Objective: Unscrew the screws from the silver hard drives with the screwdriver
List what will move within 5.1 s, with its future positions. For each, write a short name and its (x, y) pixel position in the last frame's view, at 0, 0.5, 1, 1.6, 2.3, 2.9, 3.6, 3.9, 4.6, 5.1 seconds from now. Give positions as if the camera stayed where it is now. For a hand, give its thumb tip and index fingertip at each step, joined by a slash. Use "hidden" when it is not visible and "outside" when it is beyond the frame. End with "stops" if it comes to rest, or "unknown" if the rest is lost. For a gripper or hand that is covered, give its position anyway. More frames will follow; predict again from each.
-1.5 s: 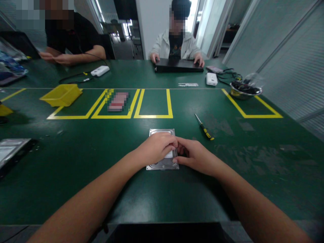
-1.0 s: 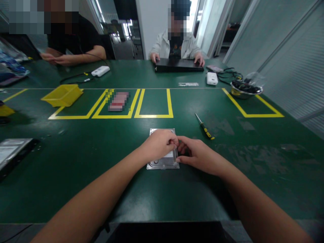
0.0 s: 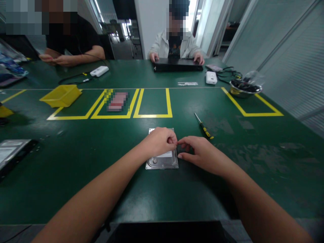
black and yellow screwdriver: (204, 128) (204, 128) (204, 128) (204, 128) (202, 127) (203, 121) (202, 90) (198, 93) (184, 111) (178, 119)
right hand: (180, 155)/(177, 147) (180, 154)/(175, 147) (179, 154)/(176, 149) (183, 147)/(180, 142) (203, 131)/(206, 127) (206, 123)/(209, 120) (202, 85)/(201, 84) (197, 96)/(196, 88) (182, 114)/(182, 113) (176, 118)/(177, 118)

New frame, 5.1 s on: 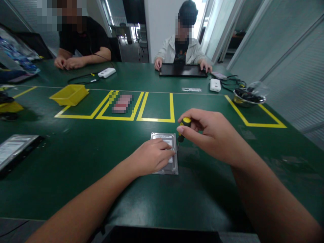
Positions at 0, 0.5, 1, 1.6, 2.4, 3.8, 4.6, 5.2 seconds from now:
black and yellow screwdriver: (183, 132) (181, 132) (181, 132) (182, 133) (185, 134) (184, 138) (182, 137) (182, 136)
left hand: (170, 157)/(175, 154) (170, 158)/(175, 154) (171, 158)/(175, 154) (171, 158)/(175, 154) (170, 156)/(173, 154) (167, 151)/(166, 151) stops
right hand: (180, 129)/(181, 128) (178, 129)/(179, 127) (178, 129)/(180, 127) (178, 128)/(179, 127) (187, 133)/(183, 123) (197, 134)/(179, 132) (188, 133)/(179, 130) (182, 132)/(179, 126)

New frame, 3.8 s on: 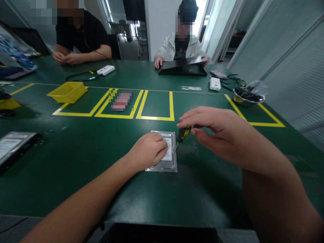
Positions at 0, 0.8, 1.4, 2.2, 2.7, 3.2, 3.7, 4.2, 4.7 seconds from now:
right hand: (197, 131)/(179, 129) (188, 130)/(179, 127) (181, 129)/(179, 123) (182, 137)/(177, 133) (179, 131)/(175, 122) (185, 131)/(176, 122) (196, 134)/(174, 134) (179, 136)/(183, 133) (180, 129)/(184, 134)

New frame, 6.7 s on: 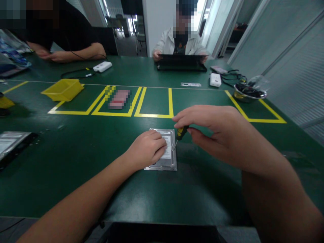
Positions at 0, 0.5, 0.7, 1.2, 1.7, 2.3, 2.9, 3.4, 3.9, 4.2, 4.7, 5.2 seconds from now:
right hand: (196, 130)/(177, 131) (197, 128)/(177, 130) (200, 130)/(176, 126) (191, 130)/(179, 128) (182, 129)/(177, 123) (176, 130)/(190, 128) (188, 126)/(177, 126) (192, 131)/(173, 131) (181, 128)/(176, 128) (187, 129)/(177, 126) (174, 130)/(191, 123) (181, 126)/(180, 125)

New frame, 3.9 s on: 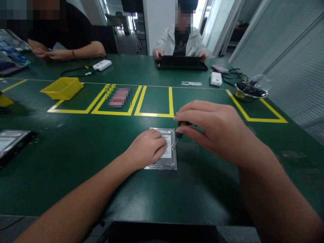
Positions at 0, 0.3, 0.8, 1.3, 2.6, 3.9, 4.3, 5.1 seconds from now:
black and yellow screwdriver: (180, 132) (181, 131) (186, 134) (183, 132) (182, 131) (184, 132) (180, 131) (179, 131)
right hand: (182, 127)/(177, 127) (187, 128)/(178, 125) (174, 129)/(192, 122) (181, 125)/(180, 124) (195, 126)/(177, 127) (174, 129)/(187, 122) (183, 126)/(177, 125) (196, 125)/(176, 131)

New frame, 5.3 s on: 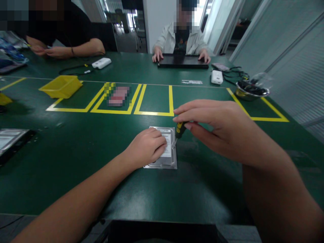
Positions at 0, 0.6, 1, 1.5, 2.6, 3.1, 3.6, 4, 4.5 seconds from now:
black and yellow screwdriver: (180, 130) (183, 129) (183, 130) (198, 121) (197, 111) (203, 130) (210, 130) (211, 132) (202, 133)
left hand: (165, 145)/(165, 146) (165, 145)/(164, 146) (165, 145)/(165, 146) (165, 146)/(164, 147) (162, 146)/(161, 147) (161, 147)/(161, 147) (162, 146)/(162, 147) (153, 131)/(154, 132) (149, 122)/(150, 125)
right hand: (192, 124)/(174, 125) (186, 126)/(182, 122) (185, 127)/(182, 121) (199, 118)/(200, 113) (192, 110)/(204, 108) (202, 134)/(207, 130) (210, 134)/(215, 132) (210, 137)/(214, 134) (202, 138)/(204, 134)

